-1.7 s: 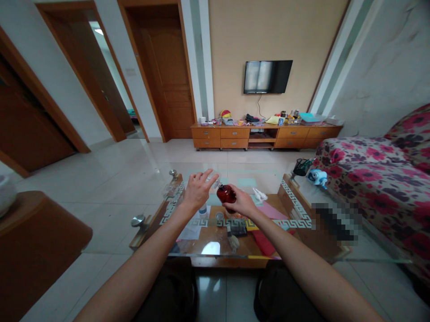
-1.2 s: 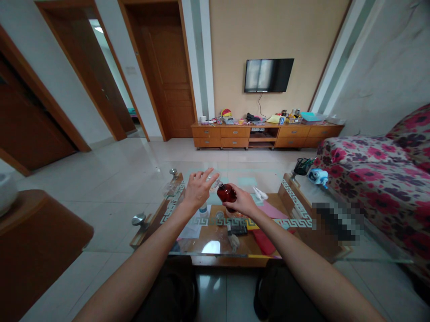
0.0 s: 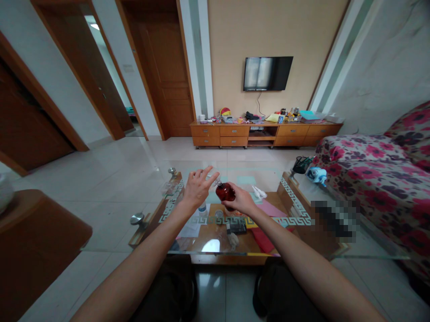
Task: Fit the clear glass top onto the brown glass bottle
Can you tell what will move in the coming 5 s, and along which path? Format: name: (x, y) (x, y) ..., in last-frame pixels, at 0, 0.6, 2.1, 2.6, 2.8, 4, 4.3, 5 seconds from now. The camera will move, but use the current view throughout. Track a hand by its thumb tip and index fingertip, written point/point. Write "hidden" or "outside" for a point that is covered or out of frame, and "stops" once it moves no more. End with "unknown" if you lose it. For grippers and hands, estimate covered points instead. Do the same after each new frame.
clear glass container: (212, 177) (212, 176) (215, 175) (217, 173) (218, 173) (216, 173) (215, 180) (199, 177)
left hand: (208, 182)/(219, 174) (210, 182)/(220, 174) (213, 180)/(222, 175) (215, 180)/(225, 175) (215, 180)/(225, 175) (212, 180)/(223, 173) (211, 185)/(220, 172) (203, 182)/(192, 169)

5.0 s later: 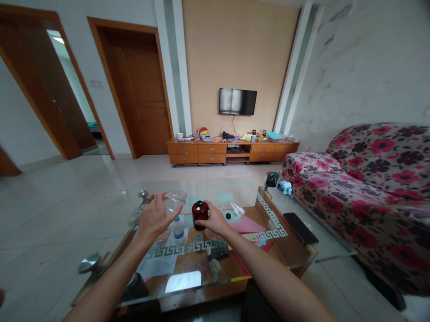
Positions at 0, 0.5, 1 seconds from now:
clear glass container: (174, 201) (186, 201) (204, 207)
left hand: (178, 206)/(166, 193) (185, 203)/(178, 195) (201, 211)/(199, 200)
right hand: (197, 225)/(202, 202) (206, 202)/(204, 195) (214, 201)/(205, 200)

